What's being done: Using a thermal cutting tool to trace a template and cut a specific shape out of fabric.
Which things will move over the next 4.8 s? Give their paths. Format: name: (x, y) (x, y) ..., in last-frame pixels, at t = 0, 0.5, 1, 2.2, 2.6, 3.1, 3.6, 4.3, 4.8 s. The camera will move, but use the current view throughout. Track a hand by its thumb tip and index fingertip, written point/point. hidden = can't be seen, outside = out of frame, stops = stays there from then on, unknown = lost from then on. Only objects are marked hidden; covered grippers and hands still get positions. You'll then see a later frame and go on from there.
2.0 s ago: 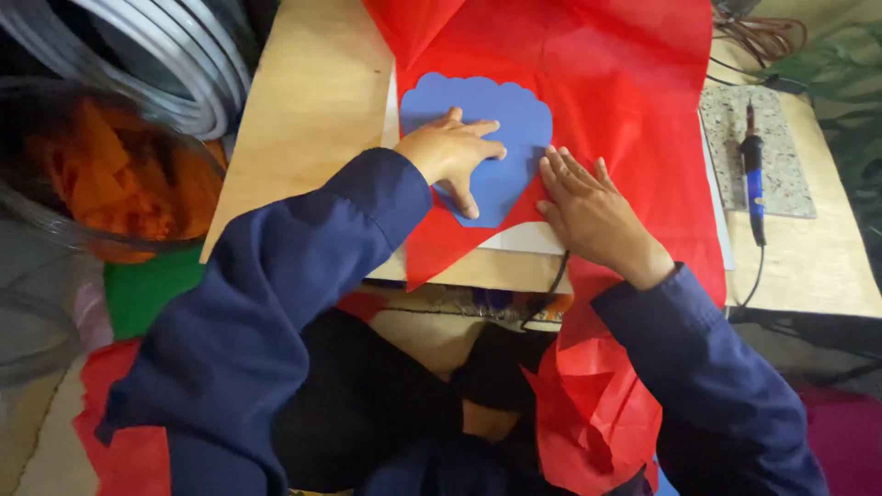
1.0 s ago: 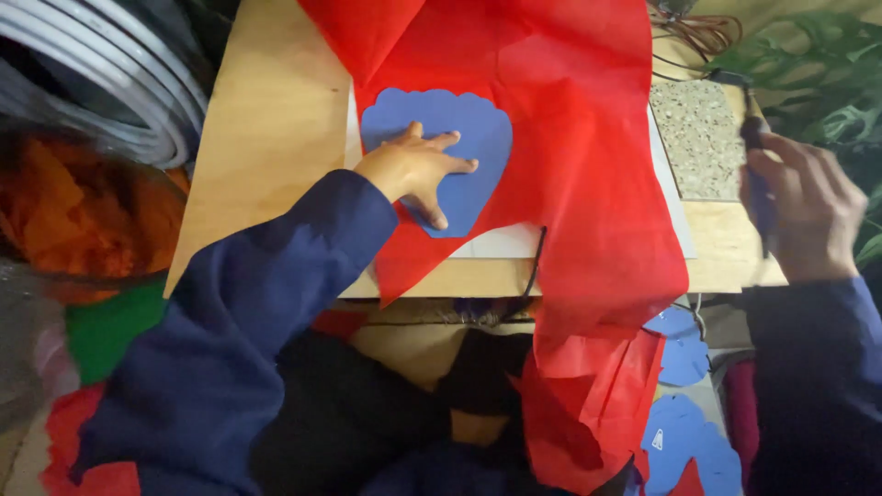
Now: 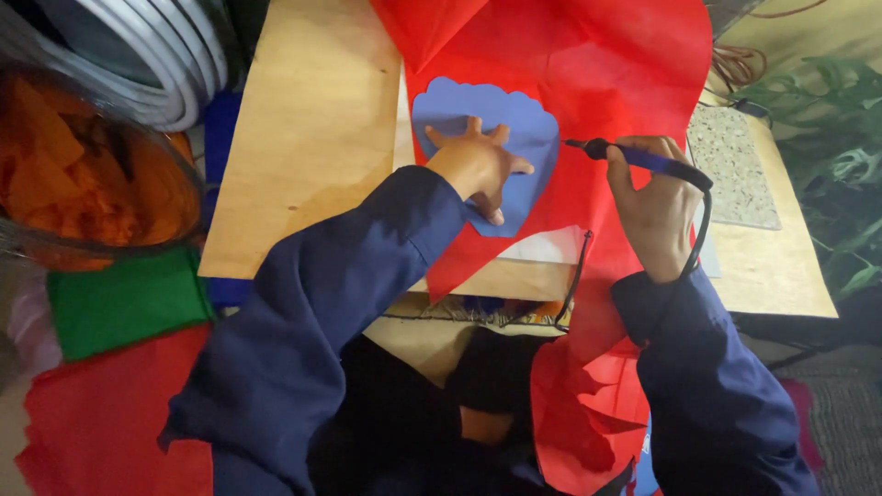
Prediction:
blue and black soldering iron: (634, 157) (631, 157) (619, 167) (603, 199) (598, 212) (589, 227) (582, 248) (575, 270) (575, 279)
right hand: (612, 147)/(622, 145) (610, 146)/(618, 144) (598, 157)/(606, 153) (581, 186)/(588, 186) (573, 198)/(581, 199) (568, 212)/(575, 213) (561, 231)/(568, 233) (554, 254)/(562, 254) (545, 263)/(560, 260)

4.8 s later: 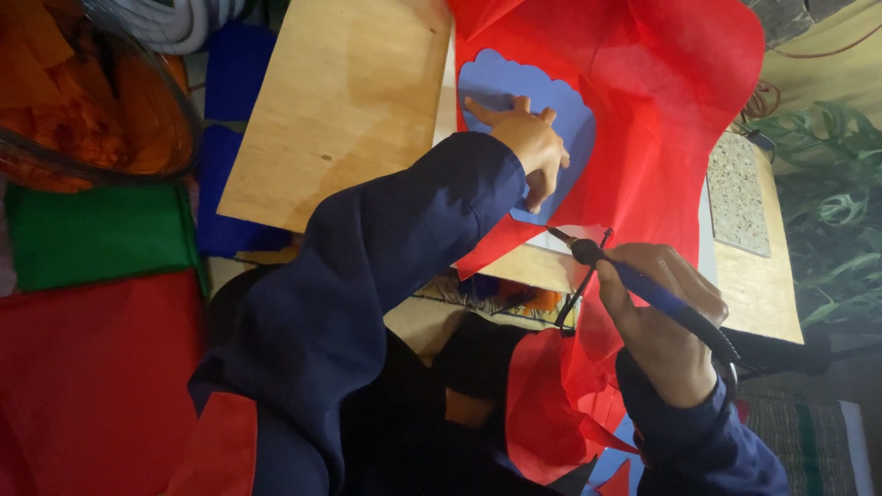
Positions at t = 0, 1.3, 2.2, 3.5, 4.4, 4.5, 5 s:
blue and black soldering iron: (627, 277) (669, 185) (650, 210) (634, 278) (663, 218) (644, 214) (629, 216)
right hand: (596, 257)/(609, 256) (651, 167)/(660, 166) (629, 188)/(635, 193) (608, 250)/(617, 263) (645, 248)/(637, 240) (612, 246)/(616, 236) (599, 249)/(602, 227)

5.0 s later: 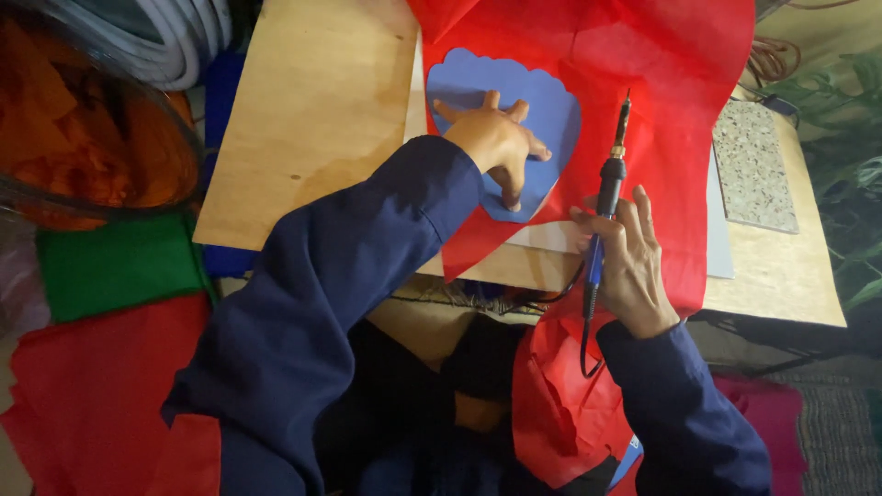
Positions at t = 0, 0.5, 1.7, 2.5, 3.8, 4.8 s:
blue and black soldering iron: (606, 204) (614, 170) (665, 179) (651, 176) (620, 219) (613, 181)
right hand: (578, 241)/(580, 218) (585, 209)/(590, 191) (654, 165)/(654, 157) (640, 160)/(639, 157) (601, 199)/(602, 198) (602, 205)/(605, 197)

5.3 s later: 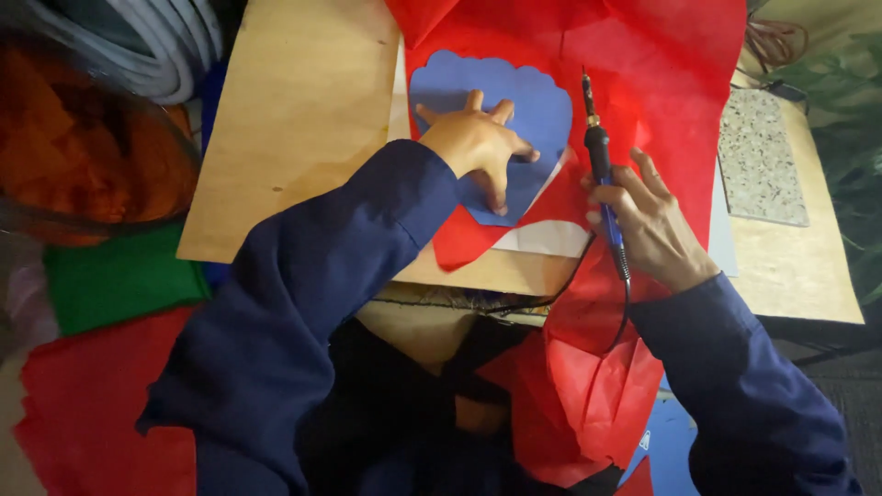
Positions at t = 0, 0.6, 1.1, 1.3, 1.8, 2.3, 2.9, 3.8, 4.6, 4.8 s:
blue and black soldering iron: (602, 176) (727, 154) (688, 83) (687, 70) (679, 74) (675, 75) (678, 83) (681, 102) (671, 129) (671, 134)
left hand: (500, 221)/(538, 163) (519, 190)/(556, 128) (516, 186)/(553, 131) (514, 186)/(547, 133) (514, 188)/(554, 126) stops
right hand: (590, 207)/(596, 201) (733, 182)/(704, 142) (663, 76)/(667, 63) (663, 57)/(660, 59) (657, 59)/(655, 67) (654, 59)/(652, 66) (659, 70)/(659, 72) (654, 89)/(659, 89) (635, 111)/(645, 111) (634, 115)/(644, 117)

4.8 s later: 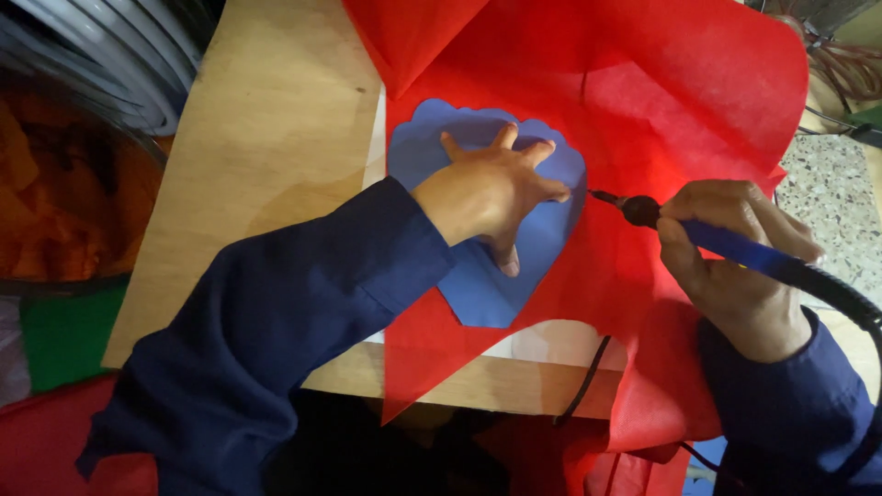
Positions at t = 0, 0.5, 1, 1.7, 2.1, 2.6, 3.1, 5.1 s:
blue and black soldering iron: (714, 238) (723, 199) (704, 186) (710, 186) (720, 189) (718, 218) (717, 244) hidden
right hand: (664, 207)/(678, 211) (686, 175)/(692, 168) (661, 171)/(677, 156) (671, 171)/(684, 162) (685, 172)/(699, 166) (676, 192)/(689, 191) (669, 213)/(680, 216) unknown

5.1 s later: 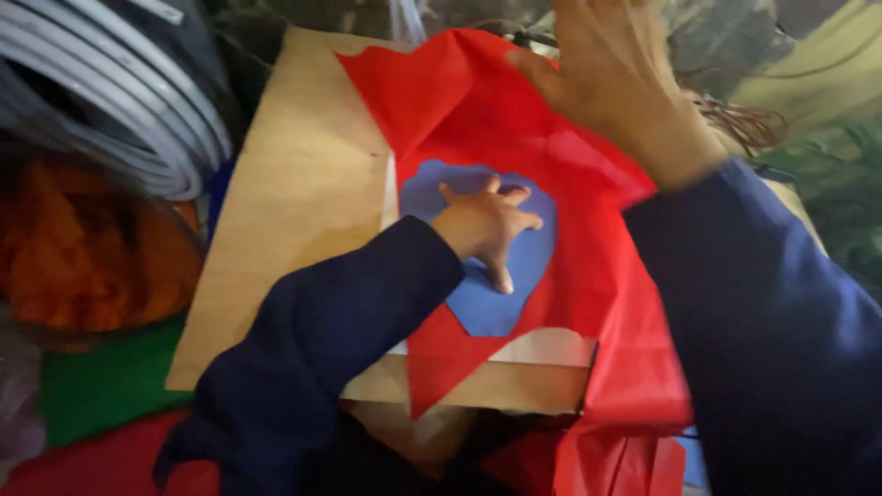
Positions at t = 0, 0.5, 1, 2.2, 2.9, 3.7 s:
large red fabric sheet: (590, 220) (569, 184) (588, 236) (592, 222) (586, 240) (590, 236)

